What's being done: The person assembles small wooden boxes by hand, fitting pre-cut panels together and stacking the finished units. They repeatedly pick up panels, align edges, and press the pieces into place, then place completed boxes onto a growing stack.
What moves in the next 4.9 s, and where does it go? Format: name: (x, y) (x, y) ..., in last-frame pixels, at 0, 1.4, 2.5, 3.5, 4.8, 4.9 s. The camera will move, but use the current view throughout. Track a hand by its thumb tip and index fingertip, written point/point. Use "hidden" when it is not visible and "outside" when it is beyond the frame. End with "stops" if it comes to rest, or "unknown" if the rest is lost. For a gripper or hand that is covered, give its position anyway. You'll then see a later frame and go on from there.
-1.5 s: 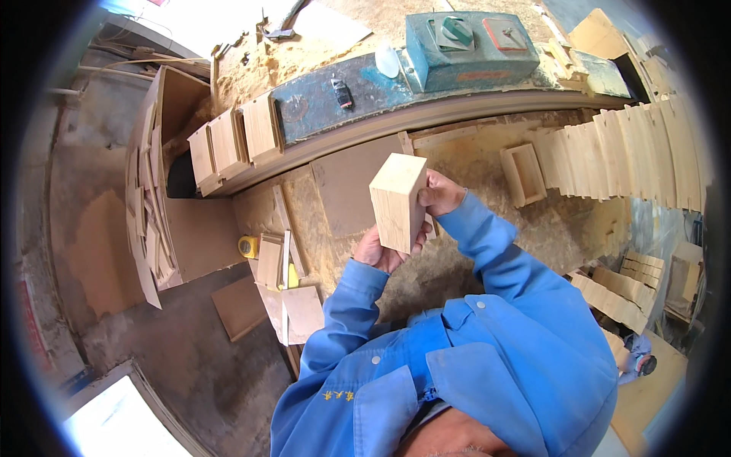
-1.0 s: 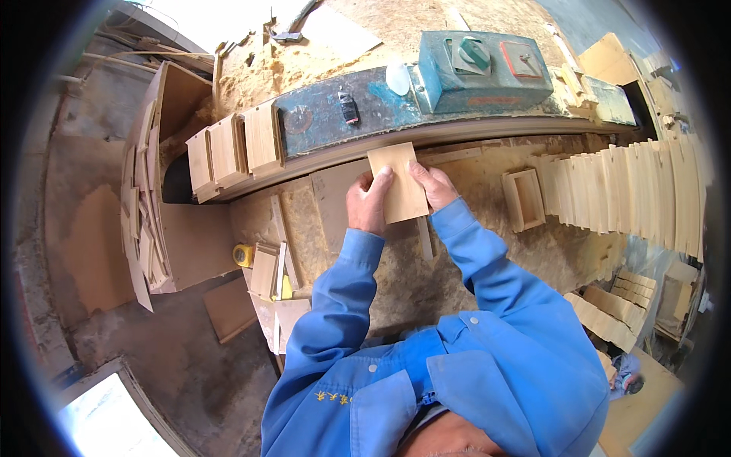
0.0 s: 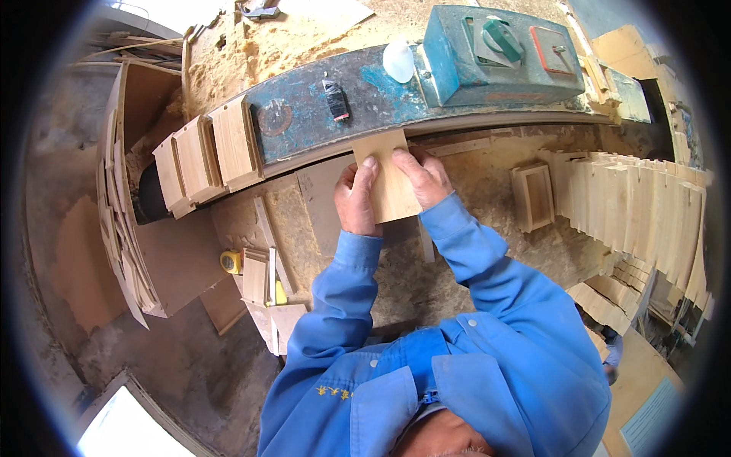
wooden box with closed lid: (386, 176) (396, 234) (382, 214) (365, 199) (370, 172) (377, 194)
left hand: (368, 161)/(373, 161) (383, 225)/(374, 198) (384, 226)/(354, 195) (355, 210)/(332, 192) (345, 179)/(335, 167) (350, 210)/(334, 191)
right hand: (400, 152)/(390, 154) (406, 215)/(399, 184) (408, 209)/(399, 164) (394, 179)/(393, 163) (391, 158)/(403, 141) (407, 178)/(411, 155)

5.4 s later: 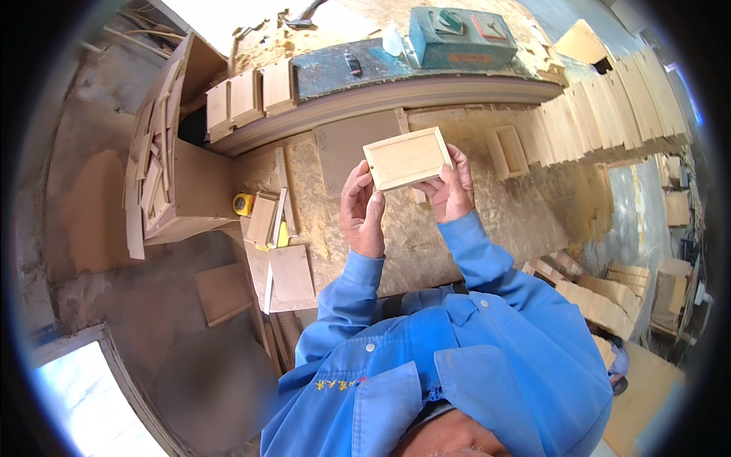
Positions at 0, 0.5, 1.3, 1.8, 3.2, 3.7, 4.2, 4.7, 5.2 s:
wooden box with closed lid: (408, 159) (468, 195) (584, 223) stops
open wooden box with lid grooves: (508, 152) (508, 152) (508, 152) (494, 156) (459, 205) (461, 209) (436, 174) (430, 170) (415, 177)
plain wooden sliding lid: (262, 218) (262, 218) (262, 218) (262, 218) (262, 218) (264, 220) (359, 186) (375, 188) (381, 185)
left hand: (379, 193)/(368, 174) (428, 209)/(427, 192) (488, 187)/(480, 177) (480, 167)/(466, 155) (275, 239)/(247, 231) (263, 245)/(243, 235) (326, 211)/(325, 207) (342, 203)/(344, 197) (351, 196)/(356, 192)
right hand: (444, 165)/(443, 145) (482, 214)/(491, 200) (563, 249)/(561, 248) (509, 185)/(511, 177) (484, 198)/(476, 194) (485, 202)/(478, 196) (468, 177)/(464, 160) (460, 175)/(456, 159) (444, 180)/(440, 164)

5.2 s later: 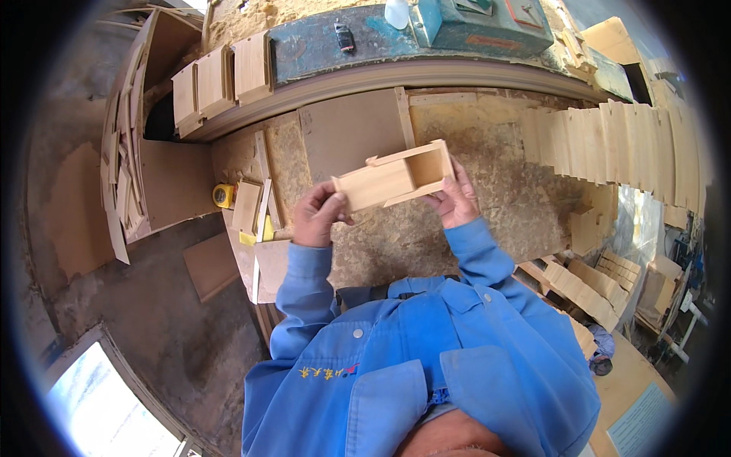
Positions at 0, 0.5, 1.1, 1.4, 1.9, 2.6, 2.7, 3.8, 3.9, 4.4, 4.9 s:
open wooden box with lid grooves: (413, 174) (407, 167) (407, 159) (394, 170) (406, 179) (445, 172) (441, 168) (417, 181) (417, 180) (410, 184) (404, 188)
plain wooden sliding lid: (375, 184) (405, 169) (405, 160) (383, 179) (403, 188) (339, 214) (268, 205) hidden hidden hidden hidden
left hand: (340, 193)/(345, 185) (404, 200)/(365, 164) (378, 197)/(367, 165) (350, 186)/(368, 169) (343, 201)/(362, 191) (314, 219)/(321, 215) (254, 217)/(258, 210) (137, 239)/(141, 237) (182, 235)/(177, 235) (190, 233)/(188, 230) (113, 153)/(105, 167)
right hand: (446, 178)/(443, 155) (439, 180)/(439, 156) (443, 167)/(444, 144) (421, 188)/(424, 150) (437, 197)/(440, 158) (476, 177)/(475, 153) (473, 172)/(472, 151) (445, 177)/(444, 159) (444, 176)/(444, 158) (436, 177)/(436, 159) (431, 182)/(430, 165)

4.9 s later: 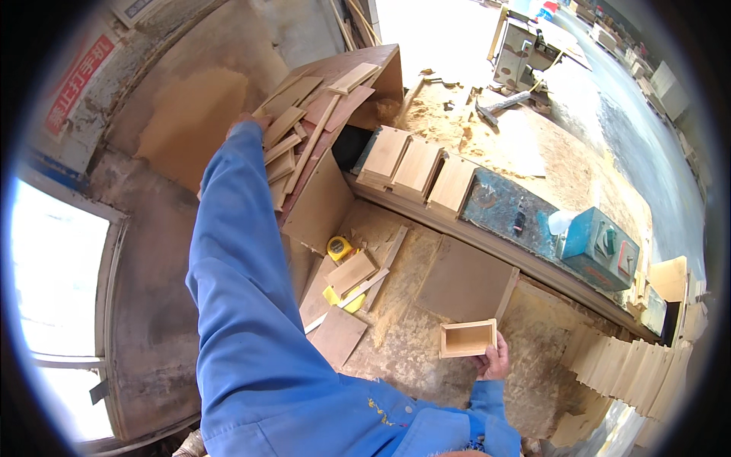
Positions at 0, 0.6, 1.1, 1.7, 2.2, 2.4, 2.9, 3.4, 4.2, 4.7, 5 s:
open wooden box with lid grooves: (468, 339) (468, 340) (469, 340) (469, 336) (467, 333) (468, 333) (484, 322) (480, 324) (454, 330) (474, 325) (475, 325)
wooden sliding lid with a knot: (351, 272) (351, 272) (351, 272) (351, 272) (350, 273) (350, 278) (431, 318) (434, 326) (453, 331) (473, 325) (474, 325)
left hand: (269, 116)/(250, 116) (256, 107)/(254, 115) (298, 96)/(289, 102) (319, 287)/(310, 264) (340, 288)/(328, 276) (337, 286)/(327, 279) (394, 306)/(395, 308) (404, 310)/(403, 314) (415, 288)/(425, 281) (402, 292)/(419, 289) (418, 305)/(429, 305)
right hand: (490, 346)/(494, 332) (490, 347)/(495, 333) (492, 346)/(495, 333) (493, 342)/(496, 329) (490, 340)/(493, 326) (491, 341)/(495, 326) (508, 340)/(513, 319) (504, 340)/(508, 320) (481, 341)/(488, 320) (499, 340)/(504, 319) (498, 339)/(506, 319)

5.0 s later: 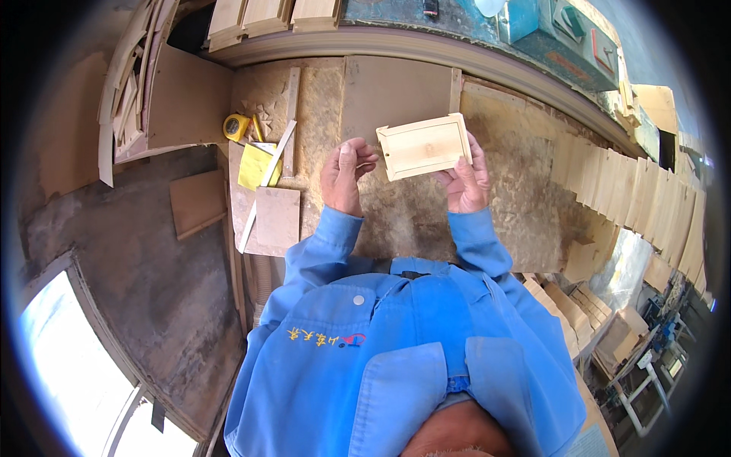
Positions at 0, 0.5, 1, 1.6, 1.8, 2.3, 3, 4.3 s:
open wooden box with lid grooves: (425, 147) (418, 162) (452, 143) (418, 159) (420, 159) (420, 162) stops
wooden sliding lid with a knot: (424, 147) (386, 175) (270, 168) (99, 69) (109, 59) hidden hidden hidden
bunch of wooden lid panels: (130, 94) (130, 94) (130, 94) (130, 94) (130, 94) (130, 94) (127, 76) (123, 63)
left hand: (342, 145)/(361, 141) (346, 175)/(347, 168) (236, 181)/(247, 177) (83, 96)/(82, 93) (92, 81)/(93, 78) (141, 30)/(134, 43) (122, 67)/(112, 55) (128, 53)/(107, 45)
right hand: (461, 158)/(464, 132) (438, 183)/(451, 151) (484, 156)/(482, 135) (448, 163)/(449, 140) (450, 162)/(450, 141) (450, 165)/(448, 144) stops

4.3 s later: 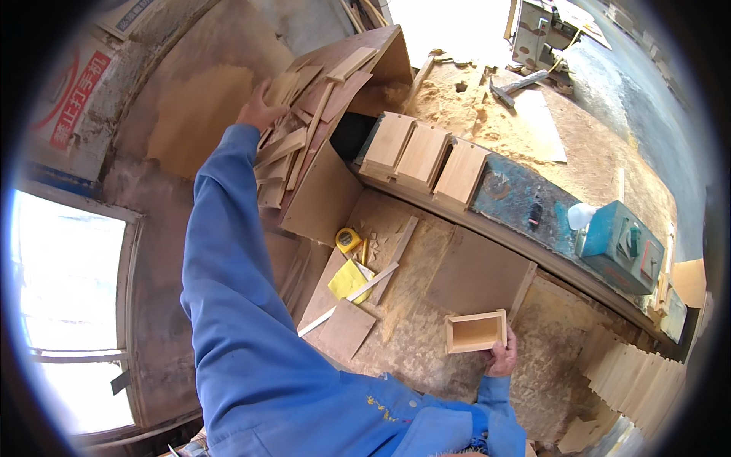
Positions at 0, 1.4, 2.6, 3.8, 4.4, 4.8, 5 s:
open wooden box with lid grooves: (476, 331) (480, 327) (479, 325) (333, 177) (327, 147) stops
bunch of wooden lid panels: (281, 120) (267, 167) (254, 167) (257, 174) (257, 174) (237, 166) (262, 171)
left hand: (285, 108)/(268, 80) (265, 181)/(261, 140) (259, 173)/(240, 150) (258, 162)/(258, 172) (260, 151)/(264, 162) (242, 146)/(252, 156) (264, 153)/(270, 161)
right hand: (498, 343)/(504, 324) (502, 337)/(508, 320) (501, 337)/(507, 319) (370, 185)/(380, 148) (347, 135)/(360, 121) (346, 139)/(359, 126) (345, 143)/(359, 129)

